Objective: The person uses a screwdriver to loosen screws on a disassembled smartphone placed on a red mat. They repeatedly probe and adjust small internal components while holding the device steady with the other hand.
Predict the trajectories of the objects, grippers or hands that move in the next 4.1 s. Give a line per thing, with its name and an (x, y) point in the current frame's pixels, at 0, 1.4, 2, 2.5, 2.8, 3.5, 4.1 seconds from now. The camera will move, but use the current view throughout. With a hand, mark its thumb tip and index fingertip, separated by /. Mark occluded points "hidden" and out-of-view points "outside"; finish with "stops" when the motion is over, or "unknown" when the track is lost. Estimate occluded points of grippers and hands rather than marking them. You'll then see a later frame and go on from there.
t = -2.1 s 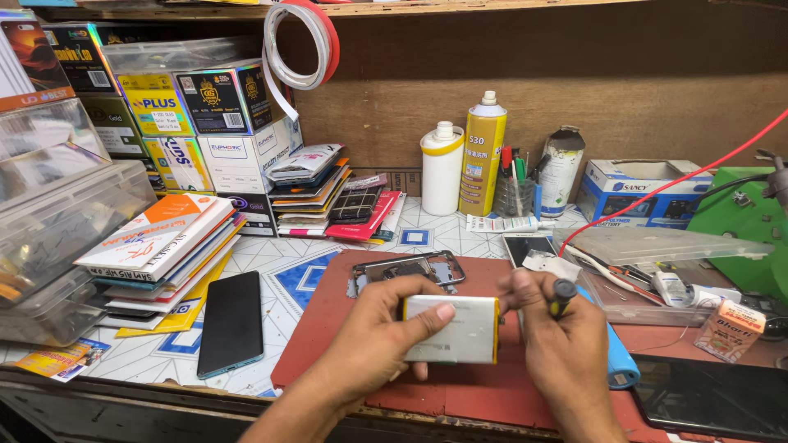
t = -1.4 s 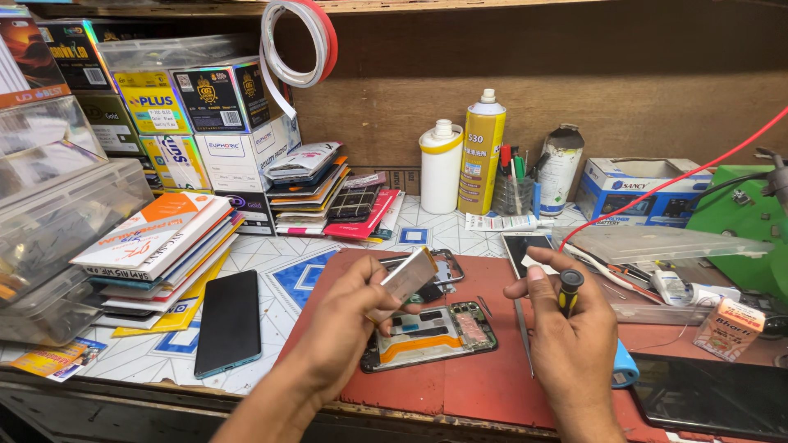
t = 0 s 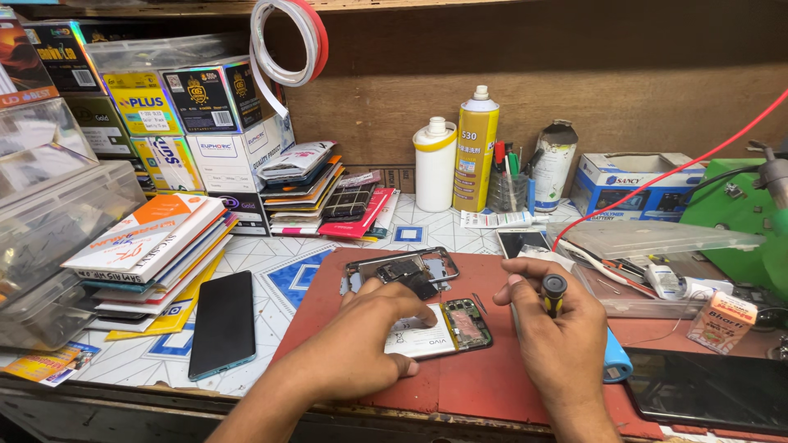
black and yellow screwdriver: (554, 299) (488, 315) (491, 312) (530, 297) stops
black motherboard cover with film flap: (408, 274) (408, 274) (408, 274) (408, 274) (408, 274) (414, 273) (445, 259)
opened smartphone body: (428, 331) (426, 335) (433, 335) (435, 339) (429, 347) stops
left hand: (413, 376)/(431, 326) (408, 359)/(410, 325) (437, 376)/(436, 327) (431, 375)/(439, 304) (394, 295)/(393, 265) (402, 276)/(401, 270) (436, 271)/(452, 256)
right hand: (516, 277)/(506, 264) (482, 318)/(461, 277) (497, 321)/(461, 271) (507, 278)/(493, 266) (507, 280)/(496, 267) (504, 283)/(494, 272) (506, 268)/(496, 262)

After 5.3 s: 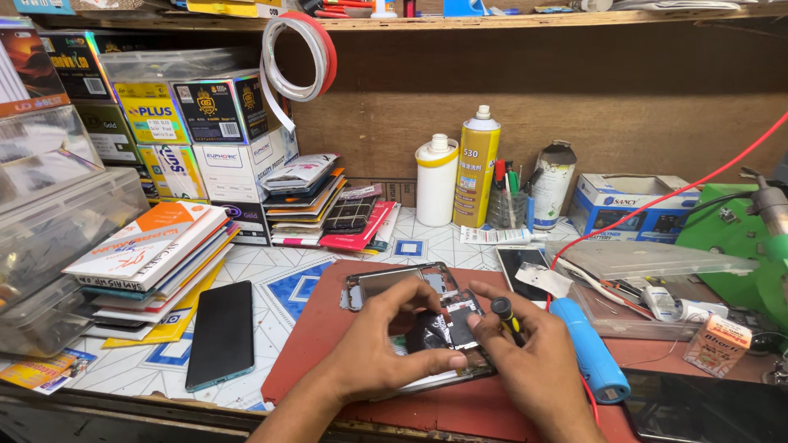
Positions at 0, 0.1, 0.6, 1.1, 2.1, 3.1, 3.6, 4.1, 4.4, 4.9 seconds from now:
black and yellow screwdriver: (510, 321) (516, 317) (497, 320) (509, 320) (500, 320) (491, 325) (530, 316) (551, 318) stops
black motherboard cover with film flap: (447, 327) (449, 329) (456, 362) (464, 352) (455, 352) (454, 357) (455, 352) (458, 350) (458, 353) (455, 347)
opened smartphone body: (443, 372) (443, 372) (443, 372) (443, 372) (443, 372) (443, 372) (443, 372) (436, 357) (436, 358) (434, 364)
left hand: (458, 366)/(438, 320) (463, 365)/(443, 315) (443, 360)/(446, 346) (453, 370)/(439, 322) (449, 372)/(447, 337) (455, 367)/(453, 342) (412, 299)/(409, 291) (467, 379)/(449, 343) (458, 385)/(443, 355) (443, 356)/(445, 336)
right hand: (470, 319)/(468, 292) (480, 321)/(472, 303) (470, 326)/(484, 318) (482, 321)/(499, 328) (472, 324)/(498, 334) (462, 330)/(486, 312) (504, 304)/(515, 296) (525, 286)/(524, 275) (524, 288)/(517, 281) (522, 287)/(517, 284)

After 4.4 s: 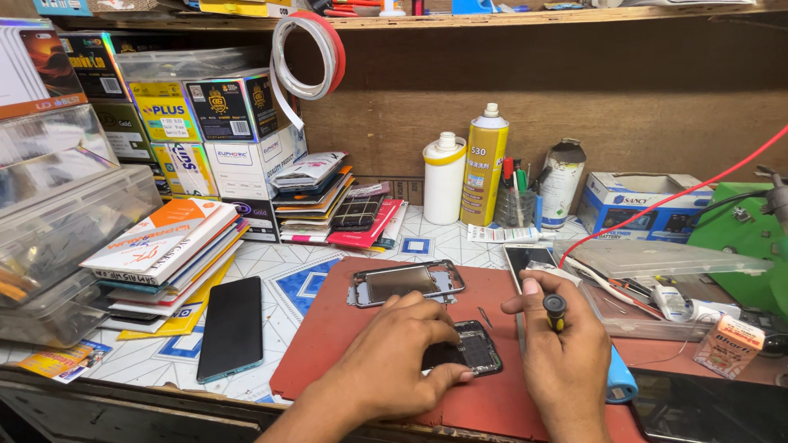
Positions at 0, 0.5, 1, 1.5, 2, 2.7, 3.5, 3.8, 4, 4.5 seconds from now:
black and yellow screwdriver: (557, 316) (556, 317) (534, 317) (505, 323) (507, 323) (505, 326) (518, 317) stops
black motherboard cover with film flap: (464, 351) (461, 345) (453, 309) (459, 341) (461, 347) (465, 348) stops
left hand: (464, 382)/(449, 353) (449, 353)/(451, 333) (440, 305)/(441, 286) (445, 347)/(449, 324) (450, 351)/(452, 320) (462, 368)/(458, 329) (467, 372)/(461, 336) (471, 372)/(459, 344) (480, 377)/(464, 346) (475, 374)/(460, 340)
right hand: (531, 287)/(524, 280) (529, 286)/(524, 283) (505, 291)/(505, 282) (478, 319)/(495, 309) (484, 327)/(498, 312) (493, 328)/(501, 311) (508, 318)/(506, 298) (513, 320)/(509, 294) (510, 327)/(503, 296) (508, 318)/(503, 289)

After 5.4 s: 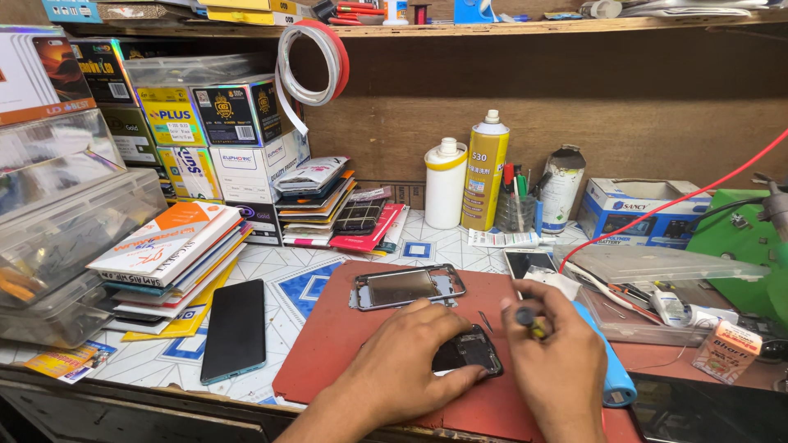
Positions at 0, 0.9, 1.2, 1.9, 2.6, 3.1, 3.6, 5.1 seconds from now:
black and yellow screwdriver: (533, 326) (530, 299) (518, 305) (515, 306) (530, 297) (530, 296) (530, 297) (544, 303)
black motherboard cover with film flap: (468, 352) (470, 351) (468, 352) (469, 351) (463, 319) (451, 300) (375, 285) (384, 298)
left hand: (474, 378)/(460, 339) (476, 354)/(466, 303) (484, 379)/(474, 312) (480, 375)/(472, 313) (471, 318)/(463, 298) (439, 291)/(442, 278) (383, 279)/(383, 273) (462, 395)/(467, 302)
right hand: (508, 307)/(523, 289) (515, 300)/(520, 293) (508, 307)/(516, 295) (503, 309)/(507, 302) (518, 298)/(513, 289) (518, 298)/(511, 288) (516, 298)/(509, 289) (525, 288)/(518, 281)

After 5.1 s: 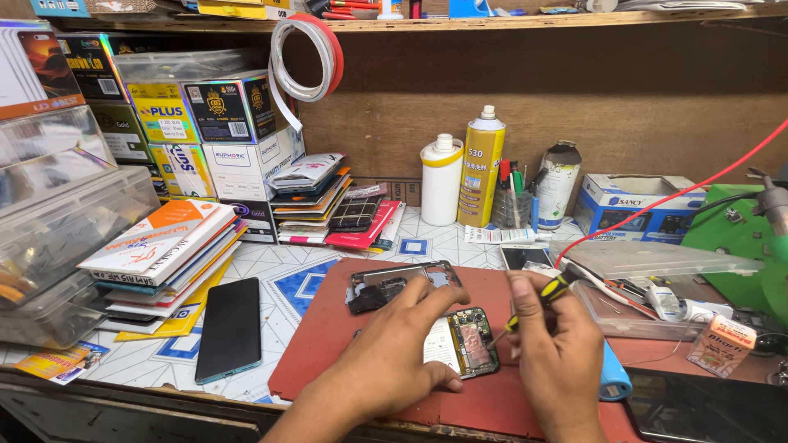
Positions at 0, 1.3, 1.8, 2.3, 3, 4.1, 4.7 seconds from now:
black and yellow screwdriver: (539, 299) (497, 302) (521, 291) (531, 289) (511, 292) (504, 298) (520, 295)
left hand: (459, 392)/(463, 299) (457, 383)/(442, 317) (456, 384)/(442, 324) (455, 384)/(442, 328) (455, 384)/(442, 340) stops
right hand: (521, 284)/(514, 278) (464, 328)/(496, 251) (507, 300)/(538, 253) (516, 299)/(548, 257) (494, 305)/(518, 255) (485, 310)/(508, 261) (503, 306)/(535, 251)

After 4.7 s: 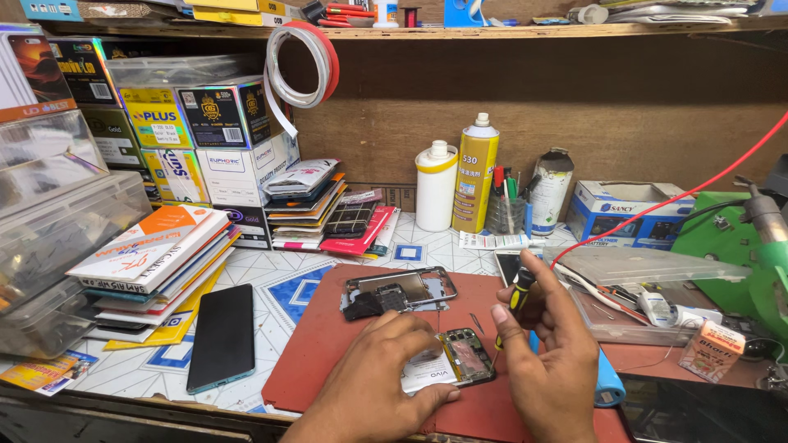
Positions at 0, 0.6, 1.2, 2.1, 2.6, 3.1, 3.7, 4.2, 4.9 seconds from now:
black and yellow screwdriver: (515, 302) (534, 302) (518, 300) (542, 294) (530, 294) (535, 297) (521, 300) (489, 292) (492, 286)
left hand: (448, 398)/(437, 351) (446, 397)/(439, 325) (448, 396)/(437, 339) (452, 403)/(436, 347) (450, 406)/(437, 350) (450, 404)/(437, 351) (453, 404)/(428, 366) stops
right hand: (498, 312)/(529, 258) (518, 302)/(559, 261) (501, 307)/(532, 261) (532, 301)/(578, 253) (527, 304)/(559, 253) (523, 305)/(568, 257) (509, 307)/(549, 260) (471, 310)/(487, 259) (482, 299)/(496, 247)

